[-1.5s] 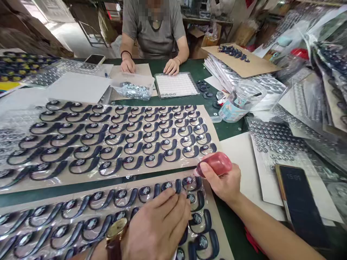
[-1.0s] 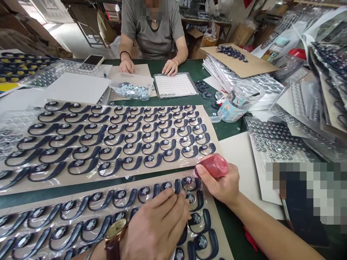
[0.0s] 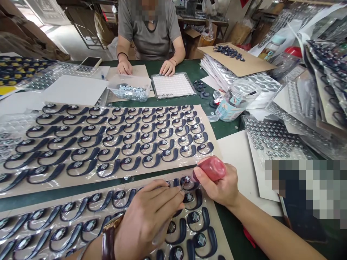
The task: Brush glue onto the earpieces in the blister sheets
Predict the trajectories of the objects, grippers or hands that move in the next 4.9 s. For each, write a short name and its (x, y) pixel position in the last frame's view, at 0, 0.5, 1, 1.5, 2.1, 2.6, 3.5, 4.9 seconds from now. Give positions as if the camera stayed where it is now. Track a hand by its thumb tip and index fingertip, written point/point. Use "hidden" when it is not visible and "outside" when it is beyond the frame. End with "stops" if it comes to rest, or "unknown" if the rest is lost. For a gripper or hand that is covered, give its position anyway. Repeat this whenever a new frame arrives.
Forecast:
red glue squeeze bottle: (212, 168) (218, 174) (208, 181) (210, 179) (210, 176) (211, 174) (208, 179) (229, 176)
thin metal tweezers: (164, 223) (176, 220) (187, 217) (186, 216) (187, 215) (178, 224) (157, 246) outside
left hand: (176, 205)/(189, 201) (184, 244)/(192, 228) (183, 251)/(192, 235) (183, 249)/(192, 234) (182, 250)/(192, 234) (186, 243)/(192, 229) (172, 221)/(188, 218) (193, 253)/(203, 239)
right hand: (196, 170)/(202, 176) (202, 178)/(203, 177) (193, 187)/(195, 184) (193, 183)/(198, 182) (196, 179)/(199, 181) (197, 178)/(200, 183) (192, 184)/(197, 186) (225, 176)/(214, 177)

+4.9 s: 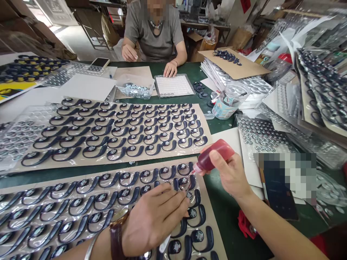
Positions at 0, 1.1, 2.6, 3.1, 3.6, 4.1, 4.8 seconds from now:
red glue squeeze bottle: (214, 155) (205, 179) (208, 170) (204, 175) (212, 181) (213, 196) (213, 190)
thin metal tweezers: (168, 238) (188, 211) (187, 209) (163, 236) (179, 234) (193, 232) (194, 232)
left hand: (183, 212)/(192, 205) (184, 244)/(192, 230) (186, 236)/(192, 225) (177, 218)/(190, 215) (187, 258)/(195, 245) outside/(198, 253) outside/(199, 254)
right hand: (210, 154)/(202, 157) (191, 186)/(195, 183) (195, 174)/(205, 183) (192, 180)/(201, 188) (199, 193)/(200, 187) (200, 204)/(199, 198) (200, 196)/(203, 195)

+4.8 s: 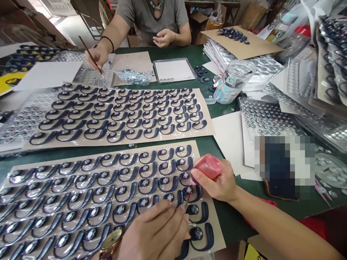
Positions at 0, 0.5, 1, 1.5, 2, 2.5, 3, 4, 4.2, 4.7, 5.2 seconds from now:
red glue squeeze bottle: (207, 168) (209, 166) (208, 165) (210, 166) (207, 170) (215, 166) (219, 193) (218, 187) (215, 186) (215, 185) (214, 189)
thin metal tweezers: (186, 204) (186, 204) (186, 203) (185, 203) (168, 228) (158, 222) (195, 227) stops
left hand: (183, 239)/(190, 222) (182, 235)/(188, 221) (181, 232)/(188, 221) (182, 225)/(189, 217) (179, 215)/(190, 215) (173, 211)/(186, 209) outside/(197, 254) outside/(198, 253) outside/(199, 254) outside/(199, 249) (190, 249)/(201, 247)
right hand: (193, 172)/(197, 173) (196, 170)/(199, 172) (195, 170)/(199, 174) (197, 169)/(198, 173) (193, 175)/(197, 176) (201, 170)/(201, 170) (204, 204)/(204, 195) (202, 196)/(205, 192) (199, 194)/(204, 191) (200, 192)/(204, 194) (200, 197)/(206, 198)

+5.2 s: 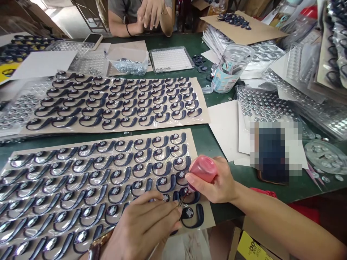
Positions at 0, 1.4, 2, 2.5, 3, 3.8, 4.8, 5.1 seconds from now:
red glue squeeze bottle: (203, 170) (202, 200) (203, 193) (206, 190) (203, 187) (204, 187) (225, 154) (245, 62)
thin metal tweezers: (179, 205) (186, 236) (185, 237) (185, 236) (184, 235) (183, 232) (154, 245) (187, 200)
left hand: (175, 220)/(186, 220) outside/(189, 256) outside/(187, 255) outside/(188, 253) outside/(186, 253) (179, 258)/(186, 250) outside outside
right hand: (188, 177)/(194, 179) (185, 224)/(193, 210) (187, 210)/(193, 203) (189, 207)/(195, 201) (187, 203)/(194, 198) (188, 205)/(198, 202) (223, 140)/(214, 145) (276, 21)/(235, 58)

